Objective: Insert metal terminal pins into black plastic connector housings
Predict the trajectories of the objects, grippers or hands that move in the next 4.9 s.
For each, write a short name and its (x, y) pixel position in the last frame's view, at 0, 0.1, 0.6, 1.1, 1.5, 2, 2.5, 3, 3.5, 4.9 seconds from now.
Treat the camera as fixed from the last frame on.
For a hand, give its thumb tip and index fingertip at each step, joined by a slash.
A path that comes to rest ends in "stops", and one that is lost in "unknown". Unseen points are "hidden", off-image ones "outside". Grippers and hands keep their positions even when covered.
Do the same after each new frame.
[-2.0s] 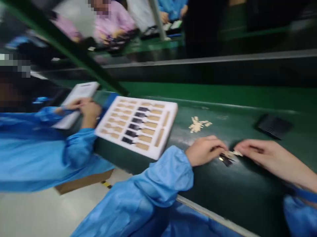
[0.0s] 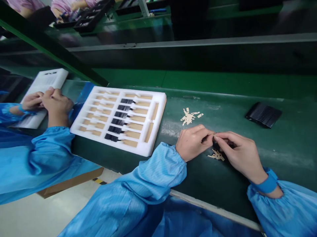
small black flex strip with gold contacts: (214, 137) (216, 137) (213, 137) (216, 139) (222, 133) (221, 139) (216, 135) (216, 138) (216, 139) (226, 139)
left hand: (209, 134)/(214, 135) (211, 135)/(215, 135) (208, 136)/(213, 137) (213, 138)/(216, 138) (192, 115)/(192, 118) (219, 138)/(223, 135) (212, 137)/(215, 136) (212, 138)/(215, 137) (212, 139)/(215, 139) (223, 139)/(218, 124)
right hand: (217, 139)/(215, 139) (218, 138)/(215, 139) (217, 138)/(215, 140) (218, 139)/(217, 142) (224, 134)/(224, 138) (224, 138)/(222, 145) (220, 138)/(218, 138) (219, 139)/(216, 138) (219, 140)/(216, 141) (224, 133)/(222, 135)

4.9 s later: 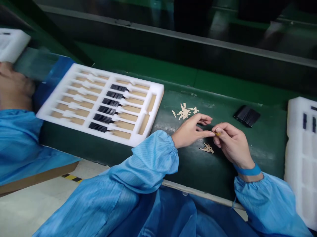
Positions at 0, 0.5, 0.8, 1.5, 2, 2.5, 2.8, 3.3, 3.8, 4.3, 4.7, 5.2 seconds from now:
small black flex strip with gold contacts: (217, 134) (209, 126) (209, 129) hidden hidden hidden hidden hidden hidden hidden hidden hidden
flat black plastic housing: hidden hidden hidden (243, 112) (236, 116) (220, 124) (209, 128) (211, 130) (210, 127) stops
left hand: (215, 134)/(211, 121) (208, 129)/(205, 130) (206, 131)/(204, 131) (207, 128)/(207, 130) (206, 126)/(207, 128) (208, 125)/(207, 130) (213, 128)/(209, 129) (216, 130)/(206, 129) (212, 133)/(209, 128) (212, 133)/(210, 128) (215, 132)/(211, 127) (214, 132)/(212, 127)
right hand: (217, 129)/(214, 131) (218, 128)/(212, 125) (210, 130)/(211, 127) (243, 121)/(248, 108) (238, 121)/(246, 115) (225, 126)/(236, 115) (213, 134)/(228, 121) (215, 132)/(229, 116) (214, 130)/(216, 132) stops

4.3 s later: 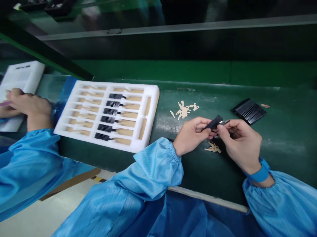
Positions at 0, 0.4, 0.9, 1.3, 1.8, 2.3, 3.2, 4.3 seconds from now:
flat black plastic housing: (213, 123) (215, 123) (215, 123) (215, 122) (215, 123) (215, 123) (217, 124) (204, 120)
left hand: (216, 131)/(214, 125) (219, 130)/(215, 124) (218, 130)/(216, 125) (218, 130)/(215, 124) (219, 130)/(215, 125) (217, 130)/(216, 125) (219, 132)/(216, 126) (211, 128)/(202, 122)
right hand: (219, 128)/(222, 128) (219, 128)/(223, 128) (219, 128)/(223, 129) (219, 128)/(222, 129) (219, 128)/(222, 129) (219, 127)/(222, 129) (220, 127)/(224, 129) (233, 125)/(227, 126)

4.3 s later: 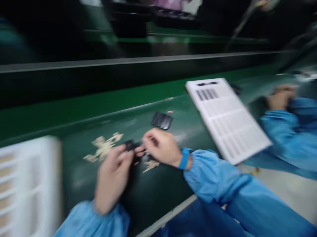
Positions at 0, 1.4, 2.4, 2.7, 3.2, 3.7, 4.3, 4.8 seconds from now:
flat black plastic housing: (130, 146) (124, 158) (121, 156) (119, 157) (112, 164) (118, 160) (120, 160) (116, 164)
left hand: (136, 151)/(132, 147) (142, 155)/(141, 152) (142, 152)/(141, 148) (139, 153)/(140, 148) (136, 154)/(140, 144) (135, 153)/(141, 143) (136, 153)/(143, 143) (135, 155)/(141, 151)
right hand: (150, 139)/(146, 143) (145, 150)/(146, 148) (143, 146)/(148, 145) (142, 145)/(146, 145) (139, 151)/(143, 148) (145, 140)/(148, 141) (144, 140)/(149, 143) (139, 147)/(135, 148)

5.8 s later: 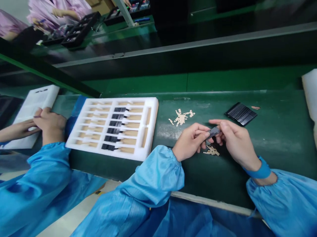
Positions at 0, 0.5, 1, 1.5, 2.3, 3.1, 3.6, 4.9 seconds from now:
flat black plastic housing: (212, 134) (229, 93) (287, 70) stops
flat black plastic housing: hidden hidden (234, 111) (207, 123) (199, 120) (201, 126) (204, 132) (197, 124)
small black flex strip with gold contacts: hidden hidden hidden hidden (216, 147) (211, 132) (217, 127) (209, 114)
left hand: (214, 133)/(208, 132) (202, 124)/(206, 131) (202, 125)/(208, 132) (202, 126)/(203, 123) (200, 125)/(201, 124) (215, 134)/(208, 129) (218, 140)/(206, 139) (204, 127)/(203, 128)
right hand: (220, 123)/(211, 124) (232, 115)/(232, 110) (237, 118)/(238, 117) (215, 135)/(216, 128) (215, 144)/(220, 149) (214, 131)/(215, 135) (220, 126)/(221, 129) (210, 114)/(211, 114)

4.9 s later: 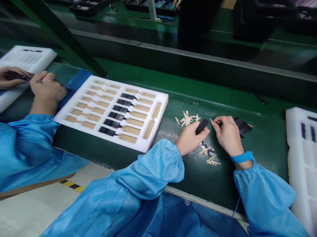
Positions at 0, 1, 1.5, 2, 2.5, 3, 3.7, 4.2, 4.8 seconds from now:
flat black plastic housing: (202, 127) (197, 126) (198, 132) (197, 131) (199, 132) (198, 132) (199, 131) (187, 117) (199, 127)
small black flex strip with gold contacts: (212, 121) (205, 132) (208, 129) (206, 130) (207, 132) (207, 133) (207, 134) (210, 132) (208, 134)
left hand: (208, 131)/(206, 132) (204, 130)/(200, 133) (205, 133)/(204, 132) (201, 132)/(197, 136) (202, 134)/(201, 136) (203, 133)/(200, 136) (204, 133)/(197, 138) (190, 118)/(187, 121) (206, 134)/(203, 134)
right hand: (213, 121)/(213, 121) (210, 134)/(209, 135) (209, 132)/(205, 133) (207, 133)/(205, 135) (208, 132)/(206, 135) (208, 132)/(207, 135) (208, 135)/(207, 136) (214, 134)/(213, 135) (213, 134)/(212, 135)

